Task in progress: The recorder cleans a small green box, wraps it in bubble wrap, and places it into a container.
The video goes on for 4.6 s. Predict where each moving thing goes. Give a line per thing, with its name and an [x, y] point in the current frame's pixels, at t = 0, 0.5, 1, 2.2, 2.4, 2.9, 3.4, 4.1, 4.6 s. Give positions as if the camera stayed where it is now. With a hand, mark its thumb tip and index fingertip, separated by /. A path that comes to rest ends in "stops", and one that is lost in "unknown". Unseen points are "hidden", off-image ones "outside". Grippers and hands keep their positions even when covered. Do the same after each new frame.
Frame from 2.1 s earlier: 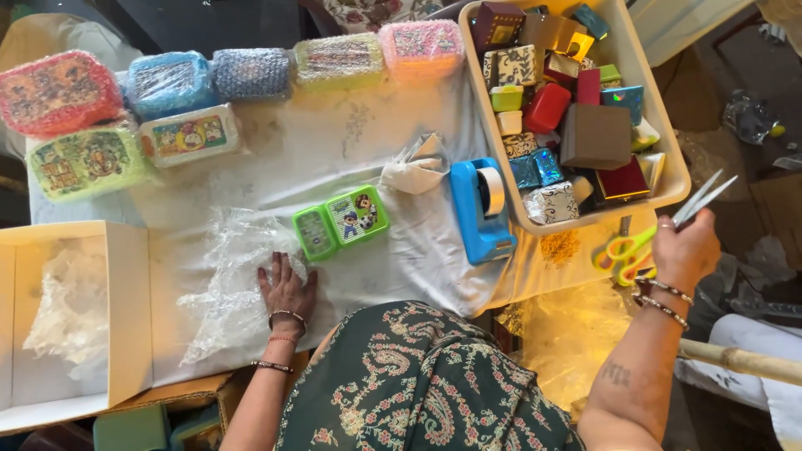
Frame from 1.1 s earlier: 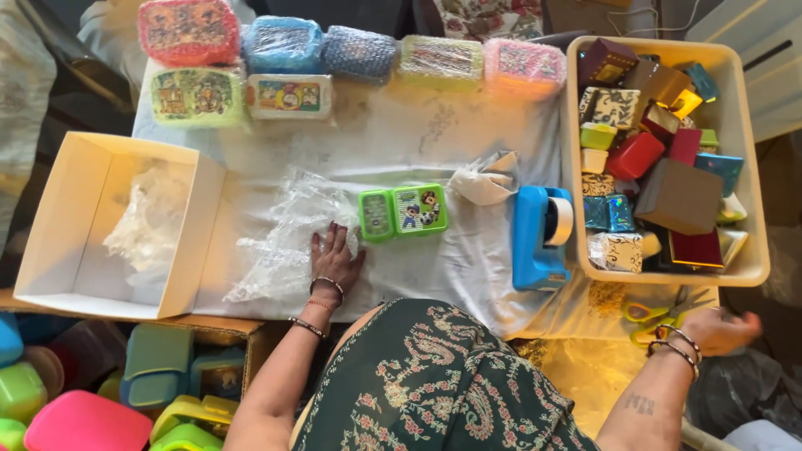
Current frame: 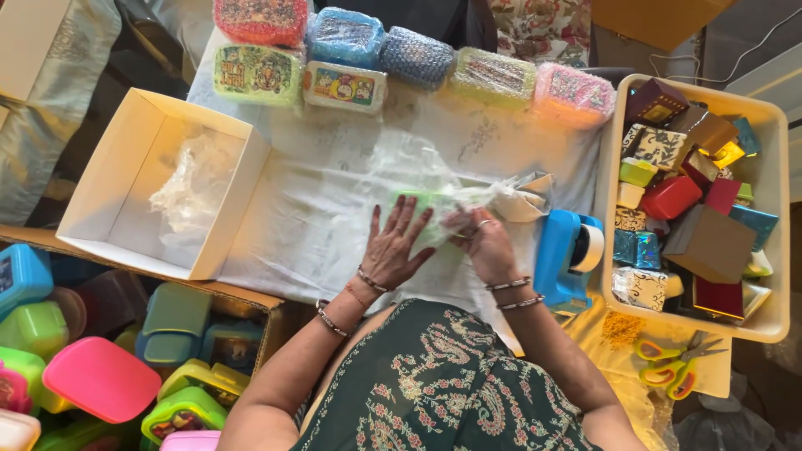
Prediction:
clear bubble wrap sheet: [407, 194] [408, 210] [348, 165] [306, 232] [322, 236] [347, 248] [387, 231] [394, 229] [344, 216]
left hand: [433, 249]/[428, 208] [370, 219]/[378, 218] [388, 227]/[394, 228] [390, 237]/[396, 204] [400, 246]/[405, 214] [399, 259]/[410, 227] [369, 305]/[397, 232] [372, 227]/[389, 230] [364, 213]/[386, 212]
right hand: [475, 210]/[460, 210] [483, 196]/[460, 191] [382, 245]/[383, 238] [386, 232]/[397, 216] [393, 228]/[396, 220] [426, 218]/[427, 217] [474, 201]/[470, 206] [476, 197]/[472, 205] [419, 216]/[427, 202]

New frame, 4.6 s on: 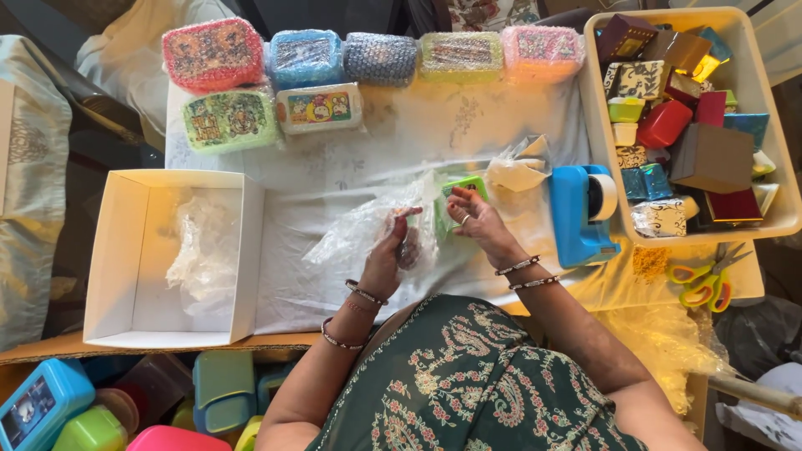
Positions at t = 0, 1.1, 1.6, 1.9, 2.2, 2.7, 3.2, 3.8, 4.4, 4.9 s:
clear bubble wrap sheet: [380, 229] [406, 240] [418, 253] [427, 253] [426, 254] [420, 263] [398, 254] [388, 262] [378, 249] [398, 236]
left hand: [399, 220]/[418, 213] [381, 221]/[328, 169] [398, 211]/[385, 184] [426, 221]/[417, 211] [430, 223]/[417, 221] [413, 206]/[406, 215] [341, 181]/[348, 190] [350, 183]/[338, 167] [420, 216]/[416, 204] [380, 193]/[378, 193]
right hand: [451, 207]/[451, 191] [469, 219]/[471, 210] [470, 217]/[468, 209] [460, 223]/[460, 213] [457, 226]/[460, 216] [459, 239]/[464, 237] [474, 244]/[475, 241] [479, 197]/[475, 199] [436, 236]/[474, 207] [479, 211]/[486, 211]

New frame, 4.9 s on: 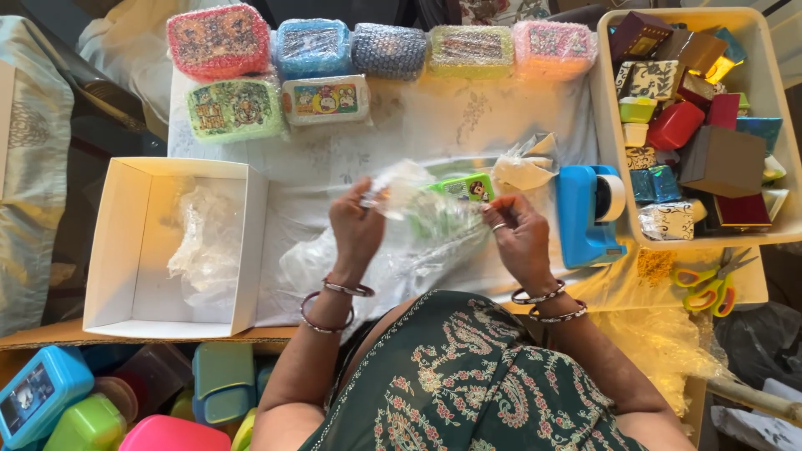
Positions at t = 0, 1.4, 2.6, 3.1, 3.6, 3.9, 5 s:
green lunch box with cartoon lid: [454, 199] [448, 197] [505, 165] stops
clear bubble wrap sheet: [401, 232] [350, 212] [397, 215] [392, 215] [393, 212] [399, 215] [403, 218]
left hand: [383, 188]/[382, 188] [402, 256]/[399, 237] [424, 236]/[414, 243] [432, 254]/[424, 212] [427, 254]/[424, 217] [434, 278]/[435, 217] [450, 277]/[448, 228]
right hand: [483, 209]/[490, 209] [449, 232]/[443, 187] [478, 222]/[475, 222] [437, 236]/[435, 221] [389, 257]/[376, 230] [448, 241]/[459, 224] [492, 199]/[498, 147]

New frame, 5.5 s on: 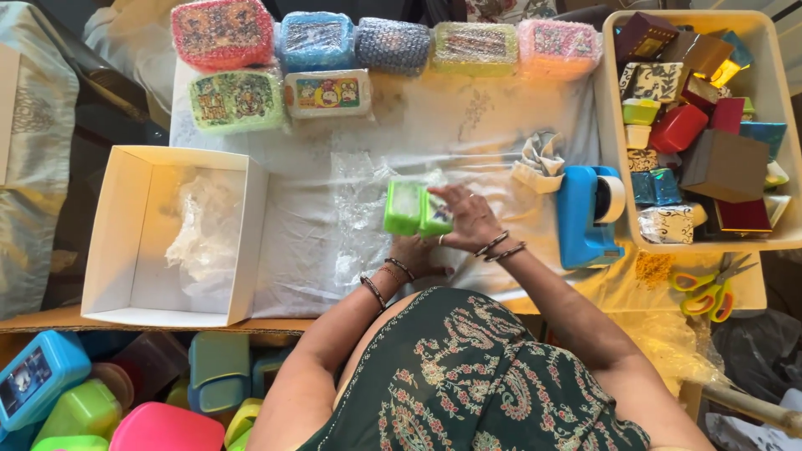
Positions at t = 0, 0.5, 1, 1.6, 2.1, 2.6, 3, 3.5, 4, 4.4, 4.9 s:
green lunch box with cartoon lid: [424, 209] [468, 187] [461, 179] [423, 231] [421, 227] [422, 215] [423, 214] [421, 226] [421, 209] [430, 252] [428, 253]
clear bubble wrap sheet: [388, 219] [398, 221] [400, 221] [400, 219] [400, 219] [430, 216] [422, 215] [425, 206] [421, 216] [400, 210] [398, 210]
left hand: [452, 277]/[450, 225] [451, 269]/[457, 246] [460, 284]/[466, 266] [424, 242]/[419, 217] [418, 255]/[419, 204] [421, 243]/[408, 193] [421, 243]/[407, 192] [416, 257]/[407, 204] [421, 243]/[393, 190] [419, 279]/[424, 228] [421, 280]/[426, 229]
right hand: [427, 242]/[430, 190] [471, 197]/[485, 178] [469, 203]/[489, 167] [432, 222]/[429, 206] [451, 222]/[464, 194] [470, 231]/[476, 222] [477, 223]/[477, 225] [501, 210]/[500, 213] [508, 222]/[511, 219] [476, 217]/[462, 201] [461, 207]/[458, 203]

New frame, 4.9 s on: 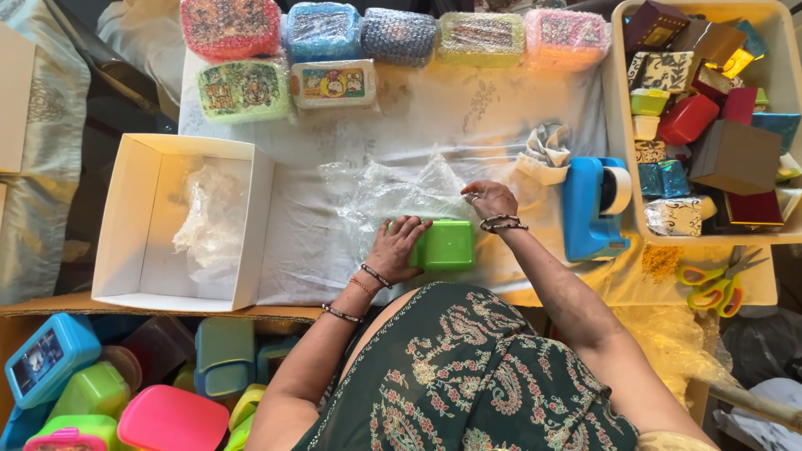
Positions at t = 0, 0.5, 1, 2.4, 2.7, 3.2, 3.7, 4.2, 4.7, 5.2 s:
green lunch box with cartoon lid: [431, 244] [431, 247] [431, 247] [431, 247] [431, 247] [431, 247] [432, 244] [430, 212] [407, 188] [427, 201]
clear bubble wrap sheet: [401, 200] [396, 199] [406, 200] [411, 198] [413, 197] [418, 194] [417, 193] [416, 192] [429, 200] [419, 189]
left hand: [423, 271]/[429, 220] [452, 222]/[450, 201] [456, 224]/[449, 193] [459, 225]/[448, 195] [458, 225]/[448, 195] [453, 230]/[454, 188] [426, 270]/[432, 223] [424, 238]/[427, 193] [403, 213]/[387, 170] [424, 230]/[417, 187]
right hand: [464, 198]/[462, 194] [462, 192]/[444, 179] [470, 182]/[466, 179] [487, 183]/[484, 178] [474, 179]/[496, 166] [499, 209]/[500, 199] [498, 207]/[499, 200] [498, 207]/[500, 200] [498, 206]/[504, 191] [445, 249]/[443, 236]

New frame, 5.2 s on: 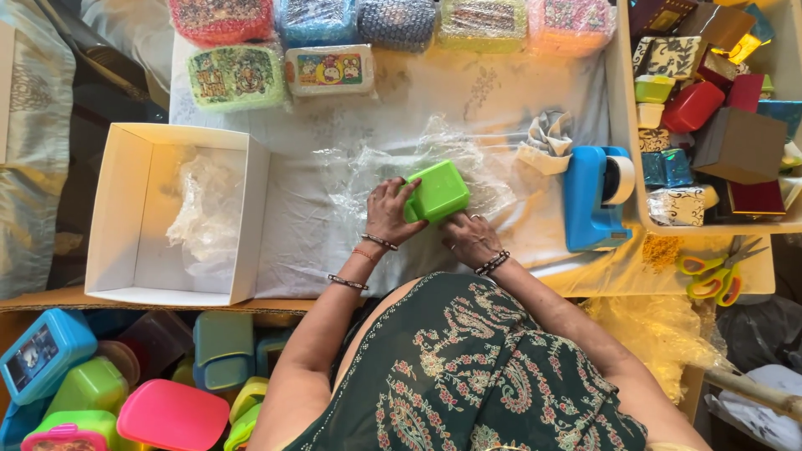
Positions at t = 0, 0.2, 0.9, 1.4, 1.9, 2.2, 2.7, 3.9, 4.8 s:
clear bubble wrap sheet: [420, 182] [423, 184] [421, 181] [421, 181] [421, 181] [412, 185] [423, 184] [441, 169] [429, 166]
left hand: [424, 223]/[418, 180] [430, 221]/[423, 176] [430, 222]/[428, 178] [429, 222]/[429, 178] [423, 208]/[417, 177] [346, 179]/[293, 164] [390, 164]/[380, 167] [419, 202]/[433, 198] [430, 211]/[435, 200]
right hand: [446, 243]/[443, 229] [449, 244]/[445, 232] [503, 198]/[530, 191] [484, 194]/[493, 186] [438, 209]/[428, 189] [438, 210]/[428, 190] [437, 212]/[427, 191] [438, 212]/[431, 187] [440, 142]/[454, 109]

